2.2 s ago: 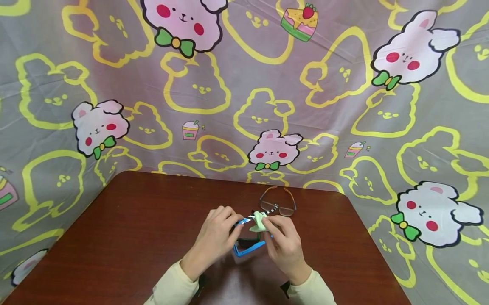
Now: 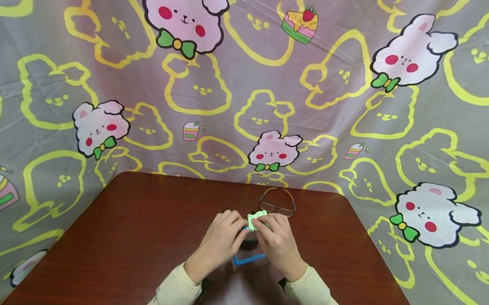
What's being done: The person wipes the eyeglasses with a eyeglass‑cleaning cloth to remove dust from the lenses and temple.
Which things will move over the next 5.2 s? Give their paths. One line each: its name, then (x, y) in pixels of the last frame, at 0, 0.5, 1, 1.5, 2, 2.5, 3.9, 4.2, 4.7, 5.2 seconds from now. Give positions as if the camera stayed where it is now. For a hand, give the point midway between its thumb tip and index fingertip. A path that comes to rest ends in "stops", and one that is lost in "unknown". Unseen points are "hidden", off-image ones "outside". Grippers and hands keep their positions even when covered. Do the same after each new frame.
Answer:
blue-framed sunglasses: (241, 247) (240, 249) (238, 249) (237, 250) (236, 250) (236, 253) (235, 256) (234, 255) (230, 254) (211, 239)
light green cleaning cloth: (256, 219) (256, 221) (257, 221) (259, 221) (261, 223) (264, 225) (267, 224) (268, 223) (270, 223) (283, 222)
left hand: (249, 230) (248, 232) (248, 232) (247, 231) (243, 230) (241, 233) (237, 230) (236, 230) (230, 226) (198, 213)
right hand: (254, 225) (255, 225) (255, 225) (256, 224) (261, 223) (265, 224) (270, 222) (270, 223) (272, 220) (286, 221)

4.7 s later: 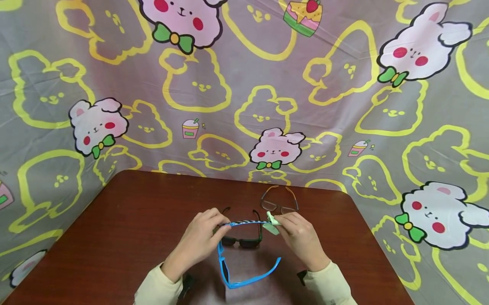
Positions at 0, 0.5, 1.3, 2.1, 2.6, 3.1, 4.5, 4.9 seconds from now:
blue-framed sunglasses: (231, 256) (211, 241) (163, 218) (147, 212) (139, 209) (136, 205) stops
light green cleaning cloth: (271, 224) (285, 222) (296, 233) (294, 236) (294, 238) (296, 238) (290, 238) (289, 239)
left hand: (230, 228) (197, 214) (137, 206) (120, 207) (113, 209) (110, 206) (214, 228) (217, 232)
right hand: (273, 221) (288, 222) (299, 231) (297, 235) (298, 237) (301, 237) (292, 235) (291, 236)

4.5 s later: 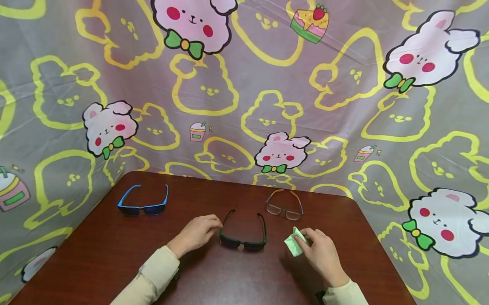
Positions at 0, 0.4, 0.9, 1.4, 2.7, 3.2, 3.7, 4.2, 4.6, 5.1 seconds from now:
dark sunglasses with mirrored lenses: (242, 241) (242, 242) (243, 242) (245, 241) (260, 224) (262, 221) (266, 221) stops
light green cleaning cloth: (295, 241) (293, 243) (292, 244) (292, 243) (279, 228) (278, 224) stops
left hand: (219, 230) (223, 234) (223, 239) (225, 239) (237, 228) (238, 227) stops
right hand: (297, 238) (296, 239) (294, 240) (294, 240) (282, 224) (281, 226) (283, 224) stops

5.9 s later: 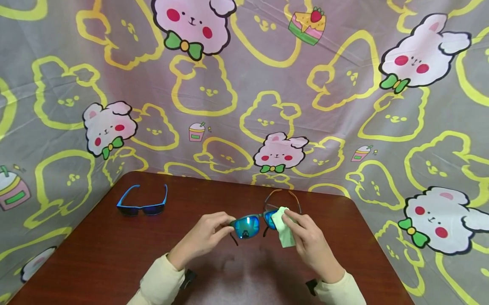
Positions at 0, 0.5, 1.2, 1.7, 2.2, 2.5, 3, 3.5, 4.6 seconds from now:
light green cleaning cloth: (283, 226) (277, 227) (272, 228) (267, 232) (264, 234) (262, 233) (257, 235) (262, 231) (277, 226)
left hand: (237, 229) (240, 228) (245, 228) (246, 228) (248, 230) (248, 230) (246, 226) (249, 229) (248, 232)
right hand: (286, 222) (279, 225) (275, 223) (271, 227) (267, 229) (265, 229) (261, 234) (260, 231) (282, 218)

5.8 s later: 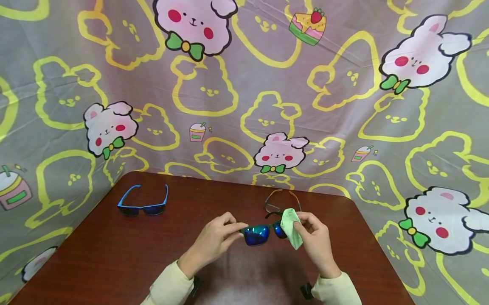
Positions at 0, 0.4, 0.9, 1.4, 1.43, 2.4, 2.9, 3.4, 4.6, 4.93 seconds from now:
dark sunglasses with mirrored lenses: (270, 231) (270, 230) (265, 227) (261, 225) (261, 225) (260, 223) (259, 221) (261, 223) stops
light green cleaning cloth: (291, 228) (291, 227) (286, 230) (285, 233) (285, 233) (282, 230) (285, 228) (285, 234) (270, 224) (271, 221)
left hand: (246, 234) (245, 230) (241, 226) (238, 221) (238, 220) (236, 225) (237, 225) (239, 226) (243, 224) (243, 223)
right hand: (293, 220) (293, 220) (290, 226) (289, 228) (289, 228) (288, 225) (292, 222) (285, 227) (270, 233) (270, 234)

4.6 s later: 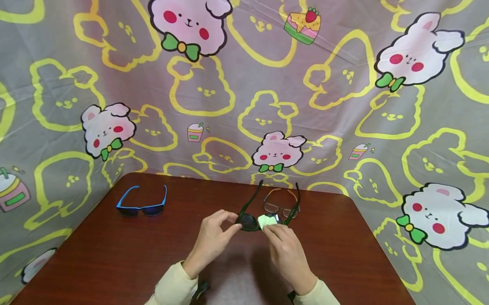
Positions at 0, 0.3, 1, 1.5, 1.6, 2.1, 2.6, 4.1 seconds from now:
dark sunglasses with mirrored lenses: (260, 219) (260, 218) (260, 219) (261, 218) (262, 219) (264, 220) (265, 221) (270, 223)

